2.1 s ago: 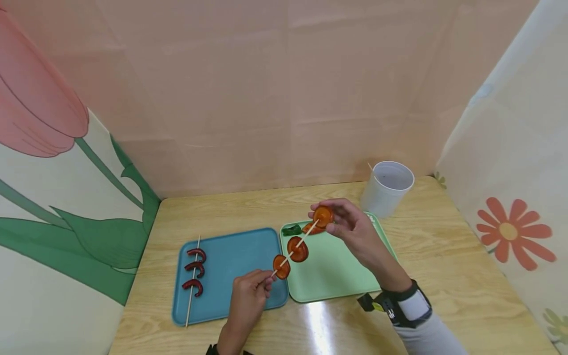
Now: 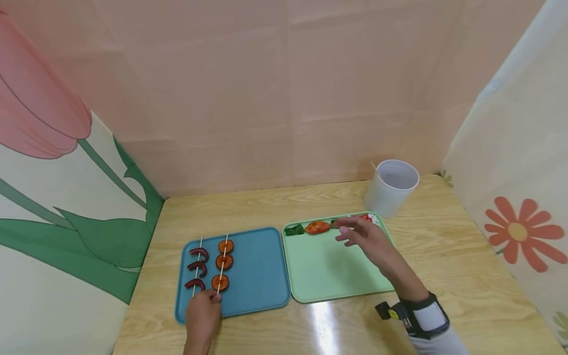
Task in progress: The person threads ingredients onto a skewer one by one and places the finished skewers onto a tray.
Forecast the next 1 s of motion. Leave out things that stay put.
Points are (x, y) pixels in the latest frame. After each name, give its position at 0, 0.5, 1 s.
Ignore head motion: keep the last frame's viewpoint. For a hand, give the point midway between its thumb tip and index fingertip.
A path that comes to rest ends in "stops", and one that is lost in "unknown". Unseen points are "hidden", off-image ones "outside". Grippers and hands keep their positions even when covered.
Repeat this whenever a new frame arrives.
right hand: (353, 224) (394, 177) (390, 169)

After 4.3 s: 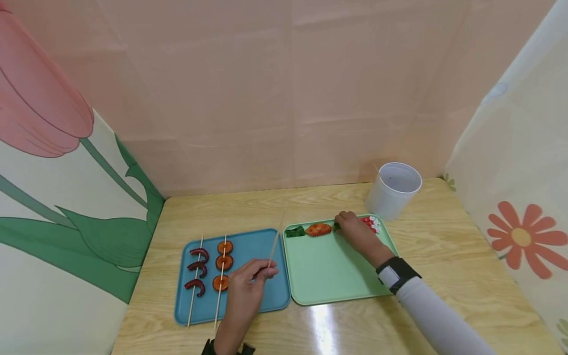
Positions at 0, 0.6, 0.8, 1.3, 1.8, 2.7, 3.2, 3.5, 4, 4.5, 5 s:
wooden skewer: (272, 252) (283, 252) (285, 253) (285, 256) (284, 257) (285, 251) (280, 253) (269, 253) (268, 254) (267, 253) (275, 254)
small green pepper piece: (336, 227) (327, 199) (324, 201) (305, 224) (302, 235) (282, 258) (275, 263) (264, 267) (261, 269) (259, 269) (265, 272)
orange chicken wing: (319, 230) (319, 230) (319, 230) (319, 230) (319, 230) (319, 230) (319, 230) (319, 230) (319, 230) (306, 232) (306, 213)
left hand: (291, 266) (299, 270) (300, 271) (299, 272) (298, 270) (296, 264) (289, 266) (282, 269) (279, 272) (278, 271) (286, 274)
right hand: (350, 227) (337, 203) (333, 205) (326, 222) (321, 229) (295, 260) (298, 254) (328, 228) (332, 228) (332, 229) (327, 214)

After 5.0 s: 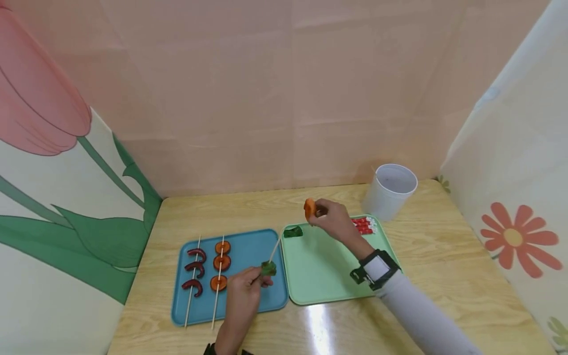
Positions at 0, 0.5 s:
wooden skewer: (273, 253) (288, 252)
small green pepper piece: (268, 268) (280, 270)
orange chicken wing: (311, 209) (320, 188)
right hand: (325, 214) (328, 186)

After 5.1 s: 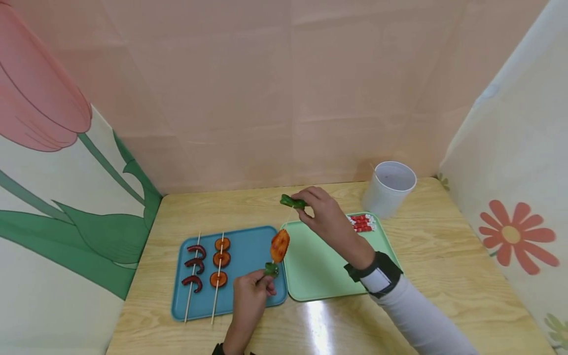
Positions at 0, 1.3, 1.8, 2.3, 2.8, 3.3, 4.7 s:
wooden skewer: (276, 258) (278, 257) (279, 254) (276, 253) (267, 257) (238, 273) (236, 274)
small green pepper piece: (272, 269) (274, 269) (275, 265) (273, 263) (263, 267) (238, 277) (234, 281)
orange chicken wing: (280, 246) (282, 244) (282, 241) (278, 239) (271, 245) (239, 257) (238, 261)
long green pepper piece: (293, 202) (289, 204) (289, 200) (281, 214) (276, 222) (239, 240) (241, 245)
left hand: (288, 277) (293, 278) (292, 275) (292, 272) (280, 277) (258, 285) (247, 297)
right hand: (308, 205) (306, 207) (306, 204) (299, 215) (303, 218) (318, 228) (396, 160)

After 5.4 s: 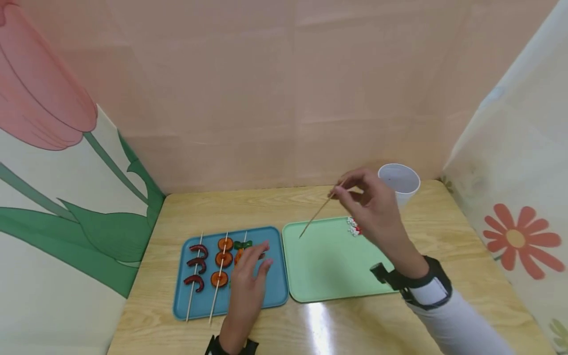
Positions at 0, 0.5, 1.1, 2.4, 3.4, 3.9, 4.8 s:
wooden skewer: (322, 207) (293, 235) (266, 241) (265, 241) (303, 249) stops
red and white crab stick: hidden hidden (356, 231) (354, 230) (335, 215) (335, 213) (321, 221)
left hand: (286, 251) (304, 263) (288, 261) (287, 260) (303, 276) (300, 274) (300, 269)
right hand: (352, 188) (327, 213) (374, 226) (374, 226) (347, 209) (347, 207) (332, 224)

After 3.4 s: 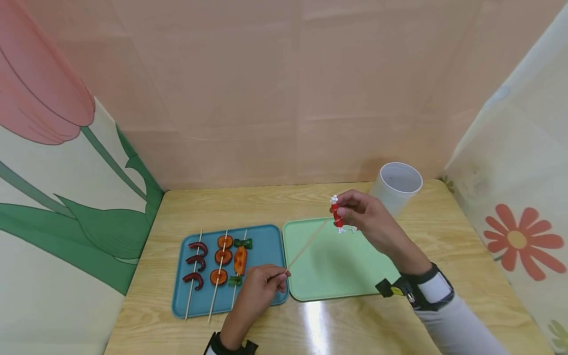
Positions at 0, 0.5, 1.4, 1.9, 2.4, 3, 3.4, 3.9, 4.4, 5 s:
wooden skewer: (304, 248) (303, 249) (301, 247) (294, 242) (277, 246) (277, 244) (291, 248) (301, 251) stops
red and white crab stick: (337, 214) (337, 212) (322, 220) (291, 243) (276, 249) (275, 248) (288, 253) (294, 261) stops
red and white crab stick: (356, 225) (356, 225) (356, 225) (356, 225) (356, 225) (357, 227) (346, 219) (333, 216) stops
left hand: (303, 275) (301, 274) (300, 269) (299, 263) (284, 269) (284, 268) (292, 271) (295, 275) stops
right hand: (350, 209) (350, 206) (334, 224) (317, 238) (374, 227) (378, 230) (358, 221) (346, 218) stops

